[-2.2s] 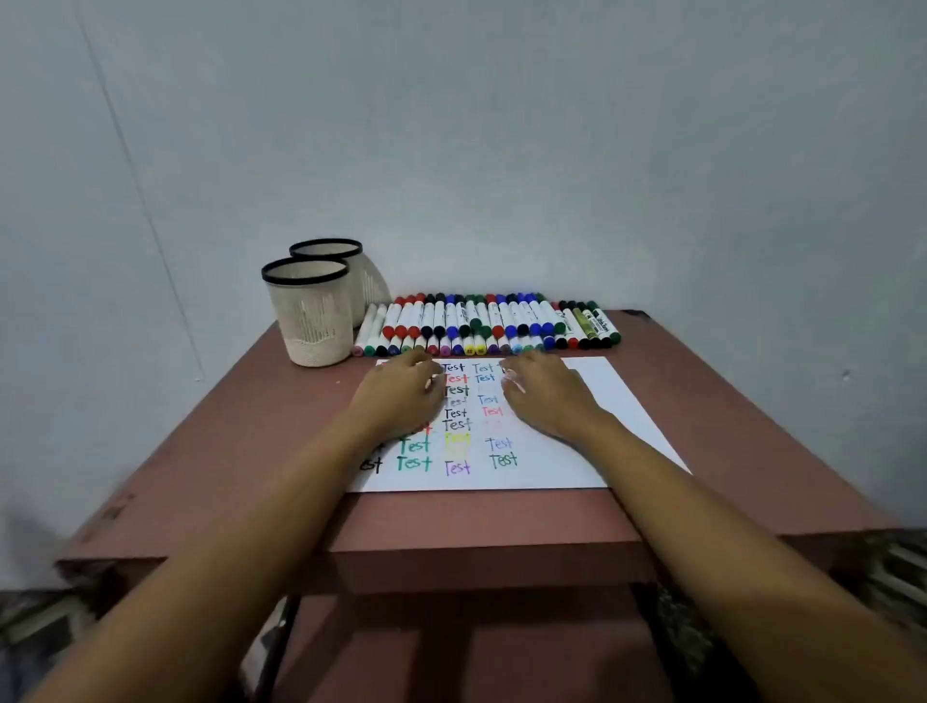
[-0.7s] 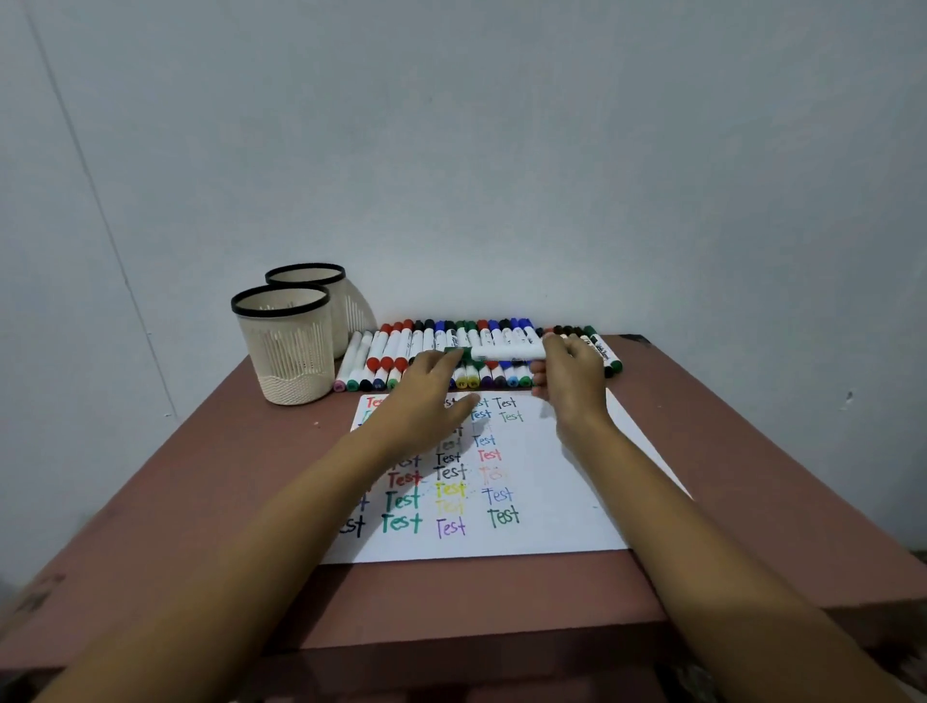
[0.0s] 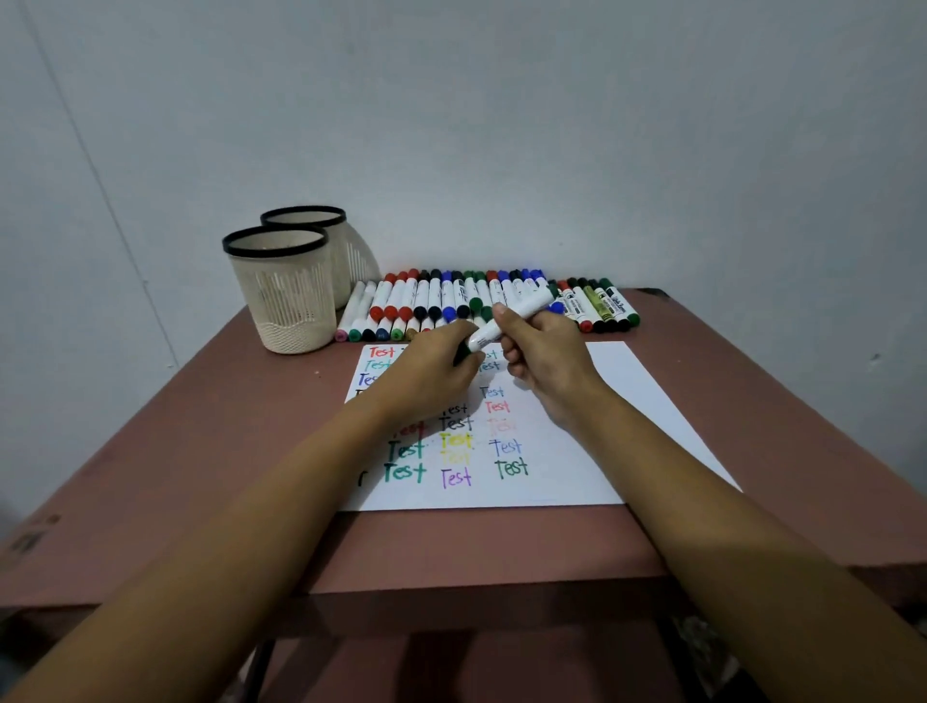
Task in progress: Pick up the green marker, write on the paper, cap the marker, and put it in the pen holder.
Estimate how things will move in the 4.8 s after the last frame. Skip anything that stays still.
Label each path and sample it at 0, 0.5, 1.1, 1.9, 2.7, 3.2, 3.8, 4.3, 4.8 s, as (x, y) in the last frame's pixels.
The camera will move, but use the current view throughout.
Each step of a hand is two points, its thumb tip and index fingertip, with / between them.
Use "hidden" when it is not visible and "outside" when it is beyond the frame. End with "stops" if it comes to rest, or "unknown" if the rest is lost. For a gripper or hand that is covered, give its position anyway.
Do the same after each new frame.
green marker: (507, 320) (505, 318) (578, 307) (561, 321) (564, 319) (568, 318) (570, 319) (574, 319) (582, 307)
green marker cap: (462, 349) (454, 347) (438, 340) (421, 330) (422, 332) (425, 332) (424, 334) (424, 333) (443, 335)
left hand: (483, 343)/(480, 341) (490, 333)/(501, 330) (397, 315)/(426, 315) (434, 333)/(425, 319) (435, 333)/(429, 319) (435, 332)/(429, 316) (434, 332)/(427, 317) (435, 333)/(430, 318) (455, 334)/(454, 305)
right hand: (494, 306)/(494, 332) (495, 306)/(491, 327) (545, 309)/(559, 305) (518, 340)/(525, 347) (521, 331)/(534, 340) (527, 330)/(541, 342) (531, 328)/(540, 341) (537, 325)/(547, 340) (540, 313)/(542, 317)

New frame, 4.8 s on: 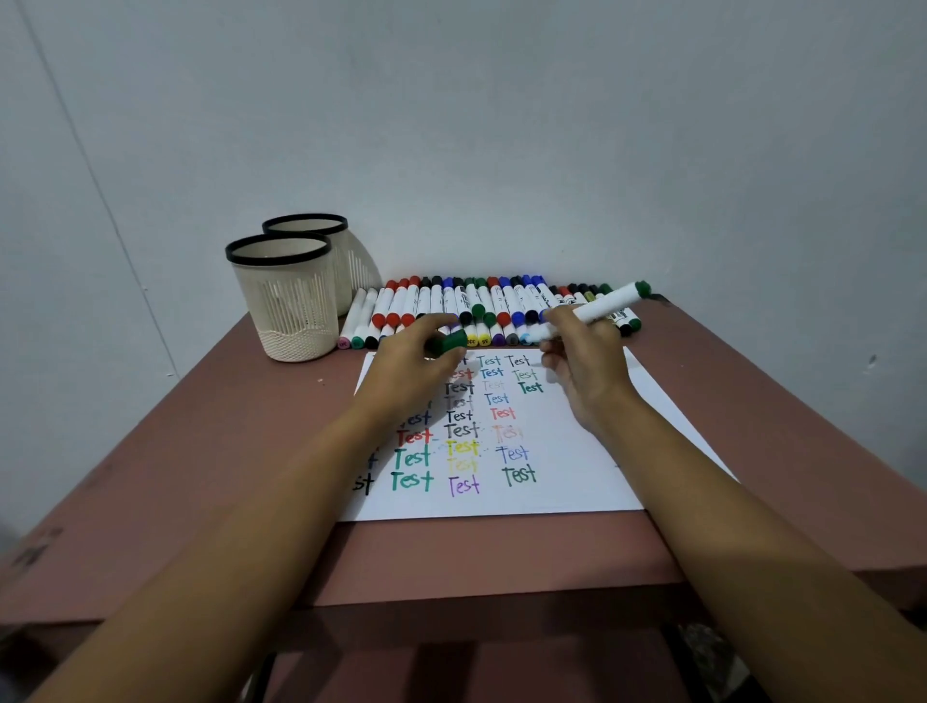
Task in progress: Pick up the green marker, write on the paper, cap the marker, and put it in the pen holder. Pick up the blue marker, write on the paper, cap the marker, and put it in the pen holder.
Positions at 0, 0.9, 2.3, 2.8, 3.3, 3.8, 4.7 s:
green marker: (587, 313) (536, 322) hidden hidden (299, 228) stops
blue whiteboard marker: (547, 296) (547, 296) (547, 296) (547, 296) (547, 296) (560, 286) (510, 335)
green marker cap: (448, 342) (476, 342) hidden hidden hidden hidden hidden
left hand: (460, 341)/(458, 312) (482, 339)/(481, 351) (300, 210)/(291, 203) (420, 287)/(423, 288) (438, 359)/(442, 349) (435, 357)/(440, 349) (477, 354)/(466, 346)
right hand: (545, 319)/(547, 323) (499, 322)/(500, 335) (502, 362)/(497, 352) (497, 363)/(495, 353) (574, 292)/(574, 305) (581, 295)/(583, 294) (485, 320)/(492, 342)

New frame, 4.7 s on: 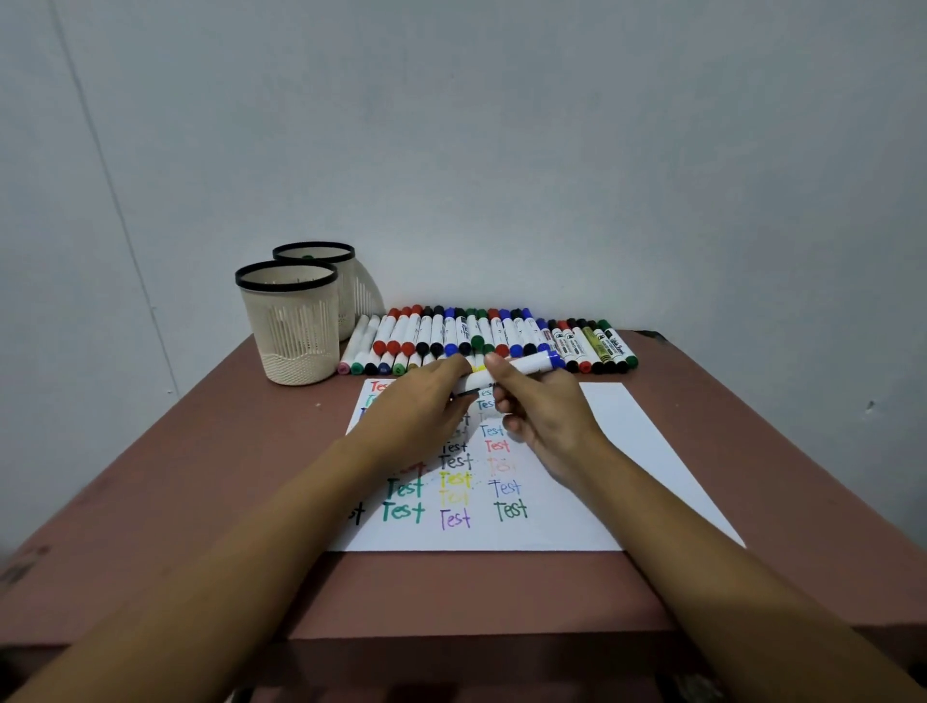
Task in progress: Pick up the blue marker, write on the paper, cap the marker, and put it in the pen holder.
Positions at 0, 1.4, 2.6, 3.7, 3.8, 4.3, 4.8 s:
blue whiteboard marker: (507, 371) (579, 364) (570, 370) (580, 364) (578, 365) (577, 364) (567, 364)
blue marker cap: hidden (416, 380) (420, 382) (421, 383) (422, 382) (426, 387) (461, 389)
left hand: (474, 387)/(463, 379) (427, 385)/(419, 354) (428, 385)/(432, 363) (429, 385)/(432, 363) (429, 385)/(432, 363) (432, 386)/(444, 362) (466, 392)/(472, 370)
right hand: (483, 355)/(489, 377) (530, 389)/(546, 395) (528, 388)/(540, 398) (538, 381)/(547, 393) (537, 381)/(547, 395) (539, 381)/(557, 399) (517, 367)/(524, 364)

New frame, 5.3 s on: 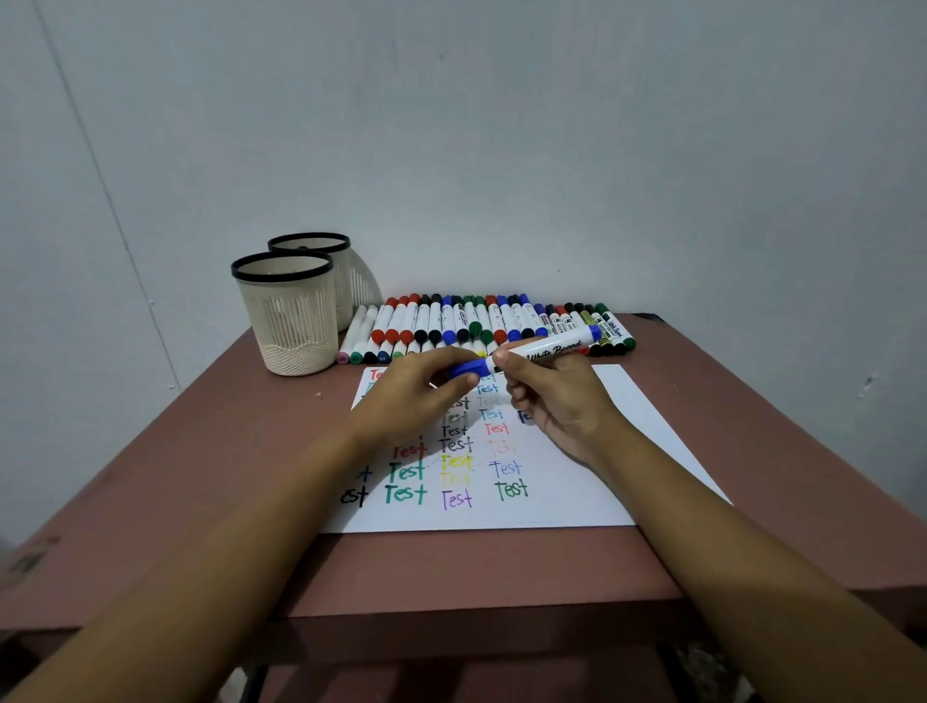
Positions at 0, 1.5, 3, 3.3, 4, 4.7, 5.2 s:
blue whiteboard marker: (533, 351) (294, 209) (308, 247) stops
blue whiteboard marker: (532, 315) (532, 315) (532, 315) (538, 309) (500, 358) (503, 354) (583, 341)
blue marker cap: (469, 368) (280, 180) hidden hidden hidden hidden hidden
blue marker cap: (540, 334) (540, 334) hidden hidden hidden (440, 385) (411, 354)
left hand: (476, 373)/(482, 358) (284, 186)/(268, 171) (456, 392)/(447, 370) (456, 394)/(447, 373) (467, 377)/(472, 350) (479, 370)/(482, 342) (412, 352)/(422, 332)
right hand: (492, 354)/(493, 358) (498, 392)/(493, 377) (544, 323)/(551, 337) (559, 314)/(558, 328) (536, 334)/(534, 347) (500, 342)/(489, 346) (537, 339)/(548, 344)

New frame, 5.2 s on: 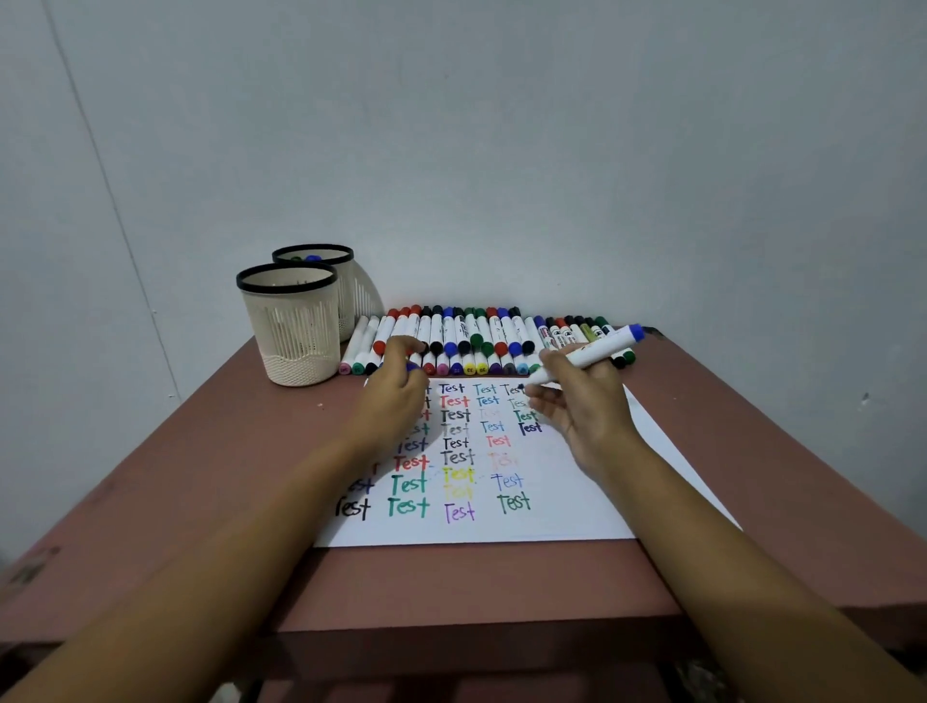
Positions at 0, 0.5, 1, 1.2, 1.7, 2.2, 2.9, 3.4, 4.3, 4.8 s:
blue whiteboard marker: (585, 355) (571, 367) (572, 369) (560, 370) (565, 368) (565, 367) (569, 367) (567, 363) (555, 361) (529, 364)
blue marker cap: (413, 365) (421, 381) (426, 383) (426, 384) (426, 384) (426, 385) (427, 386) (428, 386) (453, 387) (468, 379)
left hand: (414, 363)/(424, 344) (435, 379)/(427, 361) (436, 380)/(435, 363) (438, 380)/(436, 363) (439, 382)/(437, 365) (438, 381)/(436, 363) (438, 384)/(435, 366) (438, 383)/(437, 365) (467, 391)/(468, 370) (485, 381)/(487, 370)
right hand: (539, 352)/(550, 357) (526, 393)/(540, 392) (524, 392)/(538, 393) (517, 397)/(532, 400) (525, 391)/(539, 397) (527, 387)/(539, 393) (534, 386)/(545, 393) (535, 384)/(544, 388) (516, 357)/(523, 359) (498, 361)/(499, 367)

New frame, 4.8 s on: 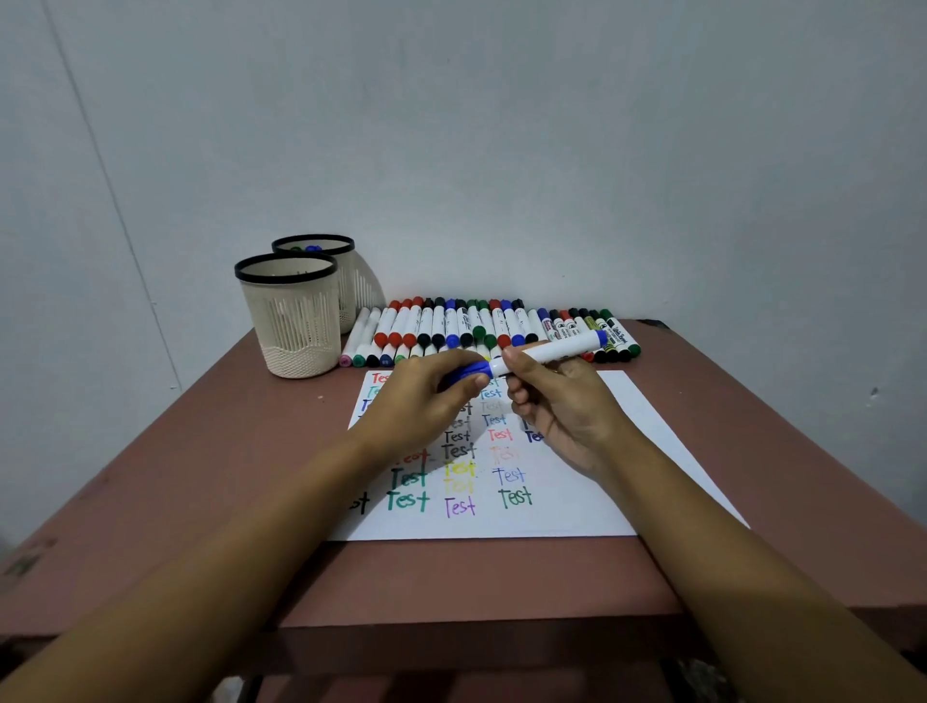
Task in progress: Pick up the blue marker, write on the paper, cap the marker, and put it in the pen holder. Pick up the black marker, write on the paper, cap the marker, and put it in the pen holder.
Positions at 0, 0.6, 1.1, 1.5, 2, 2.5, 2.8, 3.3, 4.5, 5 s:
blue whiteboard marker: (532, 357) (507, 345) (323, 186) (321, 223) (334, 240) stops
black marker: (523, 320) (523, 320) (523, 320) (523, 320) (523, 320) (523, 320) (523, 320) (532, 305) (518, 365) (558, 348)
blue marker cap: (469, 373) (451, 346) (297, 152) (317, 211) (334, 237) stops
black marker cap: (532, 338) (532, 338) (532, 338) (532, 338) (532, 338) (520, 324) (513, 316) (501, 302) (459, 392) (432, 379)
left hand: (487, 374)/(488, 363) (467, 352)/(473, 352) (310, 169)/(305, 166) (315, 212)/(301, 187) (415, 264)/(417, 251) (446, 385)/(439, 375) (447, 386)/(441, 373) (420, 356)/(419, 352) (503, 382)/(492, 404) (482, 362)/(474, 346)
right hand: (500, 354)/(501, 359) (526, 328)/(512, 343) (497, 397)/(495, 387) (496, 392)/(493, 377) (495, 393)/(492, 379) (536, 326)/(537, 351) (537, 329)/(545, 338) (568, 304)/(565, 311) (503, 353)/(495, 374) (548, 333)/(537, 344)

